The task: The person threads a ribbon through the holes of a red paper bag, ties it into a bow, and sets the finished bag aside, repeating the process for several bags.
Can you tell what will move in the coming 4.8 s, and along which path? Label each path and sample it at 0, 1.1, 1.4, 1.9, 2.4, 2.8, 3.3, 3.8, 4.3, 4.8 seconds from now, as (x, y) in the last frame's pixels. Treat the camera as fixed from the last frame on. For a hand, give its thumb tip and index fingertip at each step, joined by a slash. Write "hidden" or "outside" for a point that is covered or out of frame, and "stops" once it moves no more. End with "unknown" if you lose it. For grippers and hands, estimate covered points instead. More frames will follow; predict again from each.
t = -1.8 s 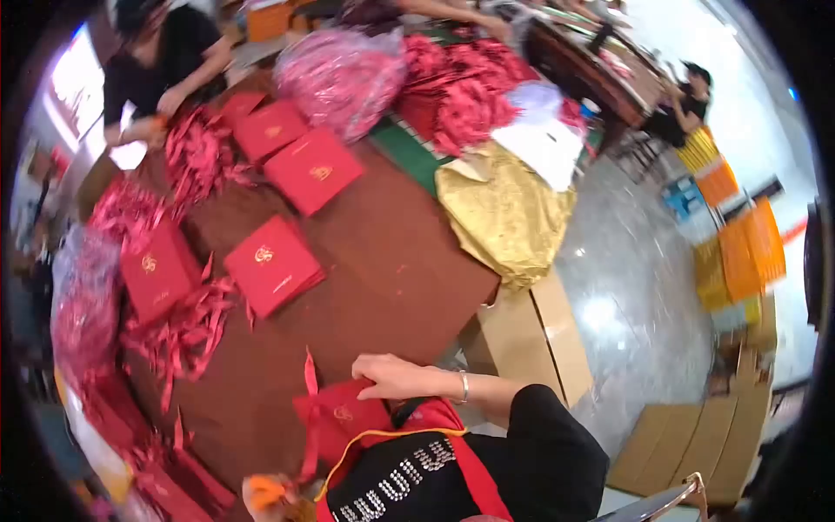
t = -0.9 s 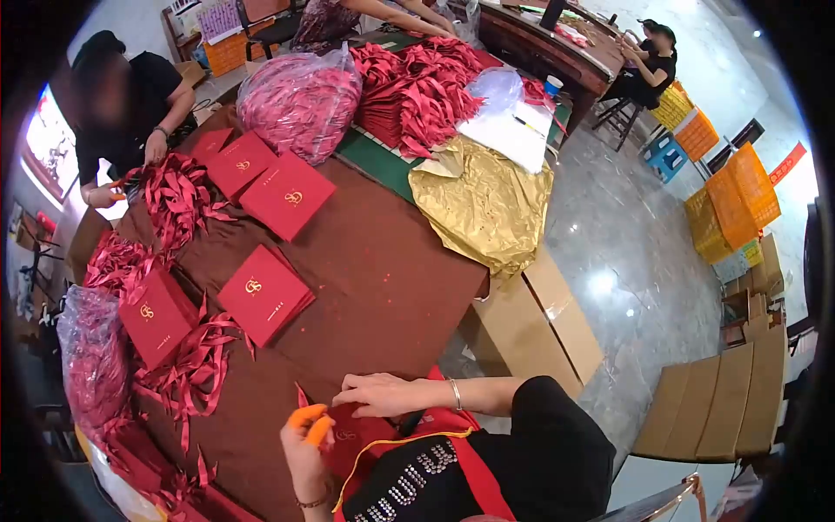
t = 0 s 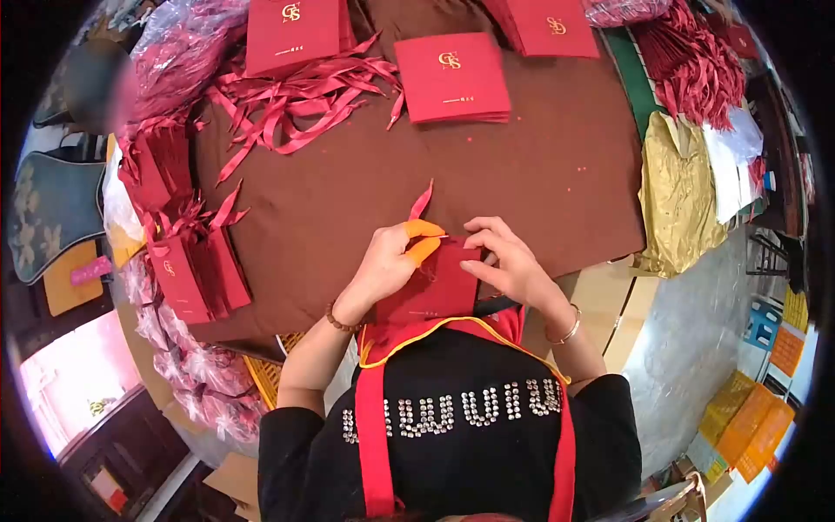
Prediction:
red paper bag with gold logo: (428, 283) (435, 282) (435, 284) (431, 287) (442, 307) (450, 294) (448, 295) (447, 301) (445, 292) (420, 296)
red satin ribbon: (417, 215) (416, 232) (415, 234) (417, 236) (409, 247) (420, 229) (425, 228) (440, 223) (435, 257) (431, 283)
left hand: (429, 243)/(434, 233) (442, 266)/(443, 258) (439, 262)/(441, 256) (442, 275)/(441, 268) (448, 265)/(450, 264) (438, 264)/(440, 263) (449, 262)/(451, 259) (452, 264)/(457, 249) (434, 256)/(432, 252) (440, 263)/(434, 259)
right hand: (464, 270)/(463, 252) (472, 257)/(472, 248) (475, 251)/(471, 255) (474, 258)/(470, 261) (461, 276)/(460, 261) (465, 273)/(462, 263) (463, 269)/(461, 258) (460, 279)/(458, 264) (452, 290)/(449, 274) (455, 278)/(453, 267)

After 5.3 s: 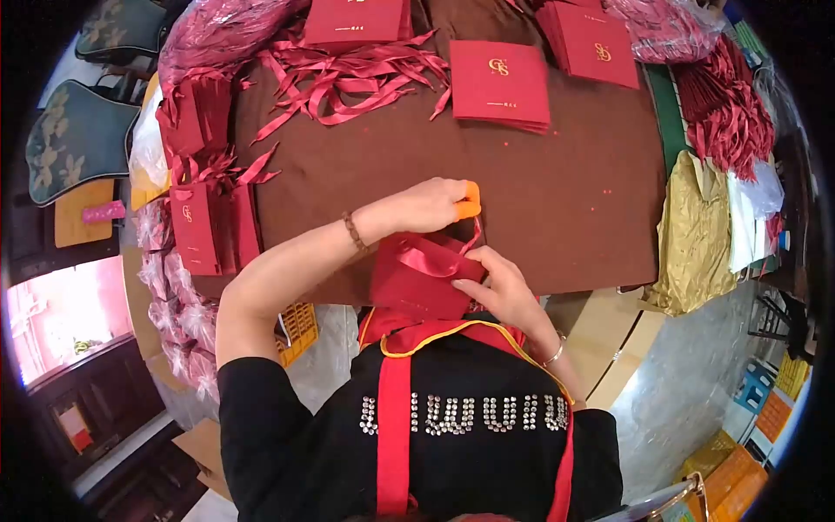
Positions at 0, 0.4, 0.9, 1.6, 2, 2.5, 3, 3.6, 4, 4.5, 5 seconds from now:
red paper bag with gold logo: (425, 277) (424, 276) (442, 257) (448, 239) (454, 239) (441, 237) (447, 262) (452, 271) (453, 276) (455, 282) (452, 287)
red satin ribbon: (441, 265) (443, 251) (493, 195) (461, 175) (472, 181) (462, 169) (469, 194) (471, 204) (470, 208) (471, 215) (479, 221)
red satin ribbon: hidden hidden hidden hidden (310, 178) (285, 196) (346, 220) (354, 228) (361, 235) (364, 240) (381, 249)
left hand: (477, 206)/(474, 207) (489, 174)/(484, 165) (436, 204)/(466, 195) (354, 130)/(351, 109) (318, 191)/(319, 186) (333, 157)/(325, 150) (418, 221)/(418, 207) (434, 235)/(432, 227) (434, 241)/(435, 234) (436, 252)/(442, 241) (440, 235)/(446, 236)
right hand: (466, 282)/(467, 269) (457, 286)/(470, 257) (469, 258)/(495, 211) (512, 224)/(519, 219) (496, 216)/(498, 211) (458, 208)/(457, 188) (455, 230)/(457, 207) (461, 234)/(459, 219) (461, 238)/(456, 226) (459, 247)/(456, 234) (459, 258)/(459, 245)

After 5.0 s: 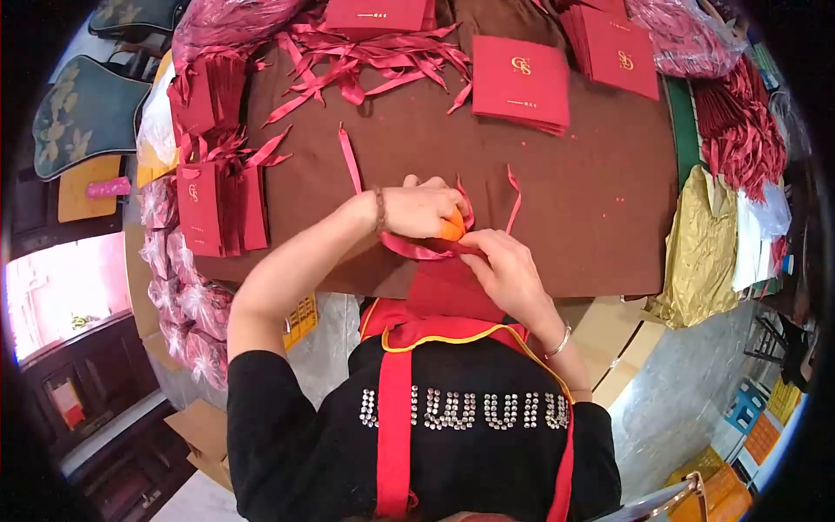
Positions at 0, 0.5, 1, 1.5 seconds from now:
red paper bag with gold logo: (459, 282) (458, 280) (464, 270) (468, 267)
red satin ribbon: (389, 240) (388, 239) (393, 201) (371, 239)
left hand: (450, 229)/(455, 230) (457, 246)/(455, 243) (413, 145)/(417, 133) (331, 229)/(337, 213)
right hand: (468, 254)/(468, 240) (469, 259)/(470, 246) (479, 242)/(479, 224) (509, 260)/(518, 244)

